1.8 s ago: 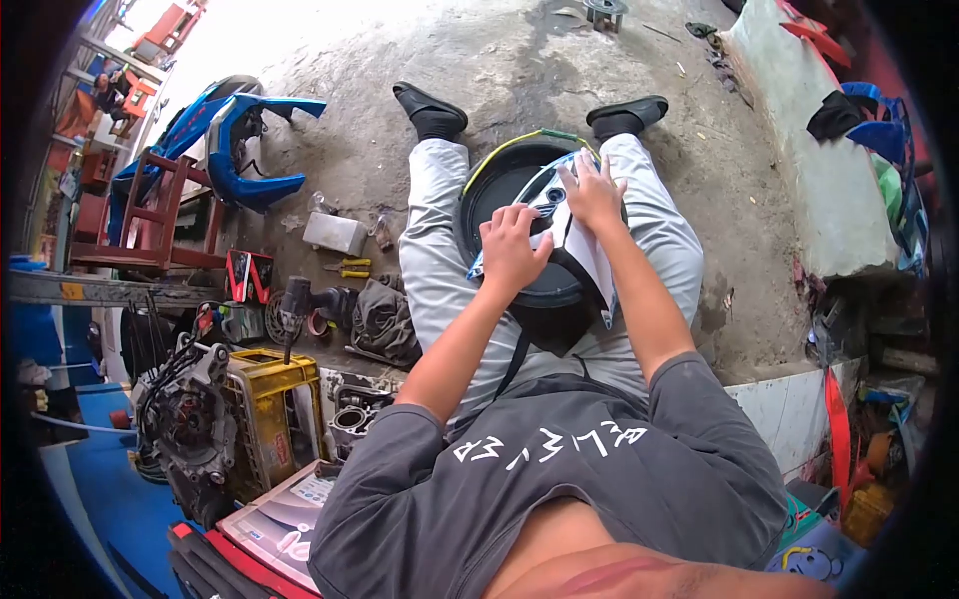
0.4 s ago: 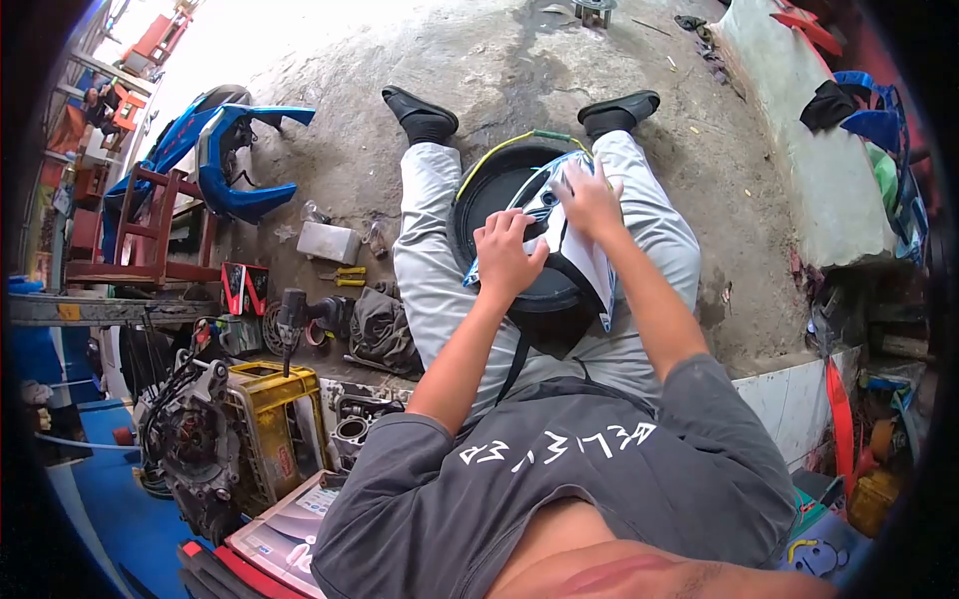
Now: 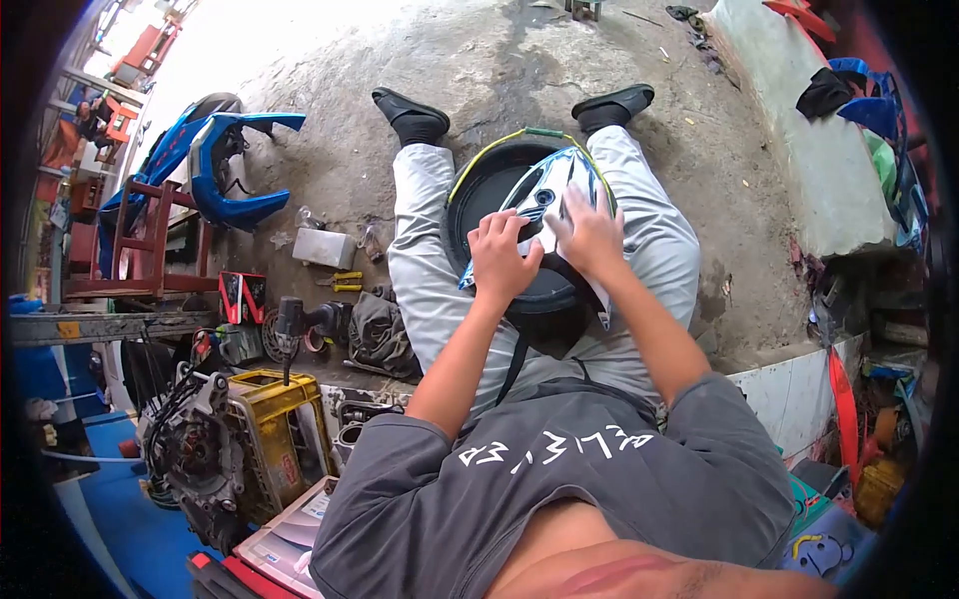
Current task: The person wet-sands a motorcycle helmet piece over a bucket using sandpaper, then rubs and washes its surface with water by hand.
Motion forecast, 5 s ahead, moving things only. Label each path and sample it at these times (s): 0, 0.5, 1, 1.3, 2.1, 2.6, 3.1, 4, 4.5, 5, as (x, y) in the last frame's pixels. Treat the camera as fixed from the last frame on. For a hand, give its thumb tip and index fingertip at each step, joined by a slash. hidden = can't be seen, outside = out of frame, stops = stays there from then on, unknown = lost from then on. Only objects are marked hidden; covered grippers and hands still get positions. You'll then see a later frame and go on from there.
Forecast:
small piece of sandpaper: (560, 220) (553, 245) (565, 169) (572, 245) (568, 237) (581, 249) (583, 249) hidden hidden hidden
left hand: (535, 243)/(525, 223) (534, 242)/(525, 221) (533, 242)/(525, 221) (533, 242)/(525, 220) (532, 241)/(525, 219) (530, 236)/(526, 216) (530, 231)/(521, 213) (537, 224)/(523, 212) stops
right hand: (544, 219)/(569, 190) (540, 251)/(555, 220) (553, 178)/(556, 154) (569, 250)/(571, 219) (565, 237)/(564, 207) (574, 252)/(577, 223) (578, 250)/(587, 217) (558, 190)/(559, 167) (552, 163)/(553, 144) (560, 196)/(557, 176)

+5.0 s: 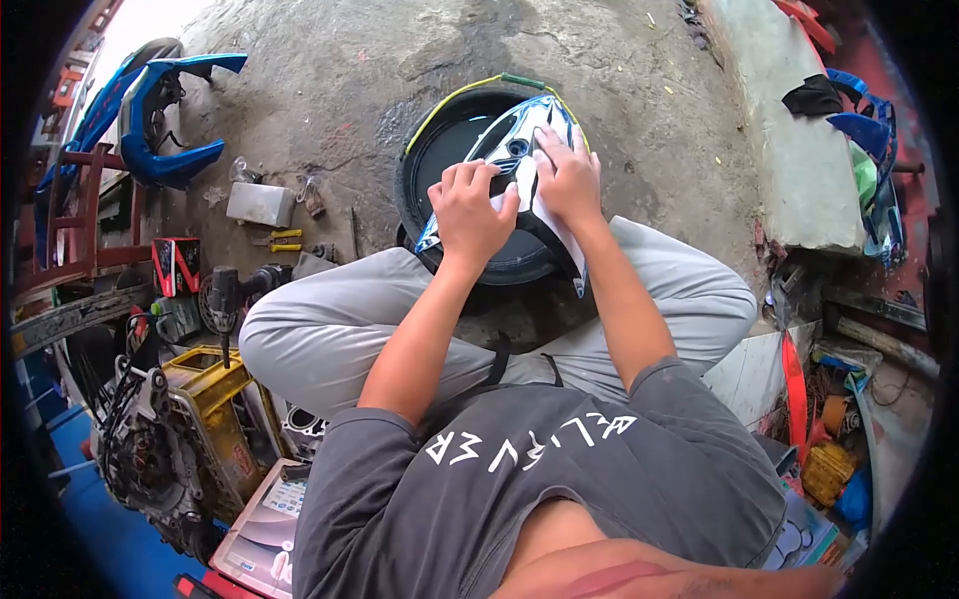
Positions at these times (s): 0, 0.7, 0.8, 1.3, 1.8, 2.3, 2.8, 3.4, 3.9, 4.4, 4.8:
right hand: (538, 156)/(536, 132) (537, 158)/(534, 134) (537, 136)/(535, 114) (541, 173)/(540, 145) (543, 132)/(543, 108) (551, 148)/(551, 123) (552, 167)/(551, 141) (553, 135)/(553, 113) (556, 148)/(555, 124) (565, 137)/(560, 114) (553, 144)/(550, 120)

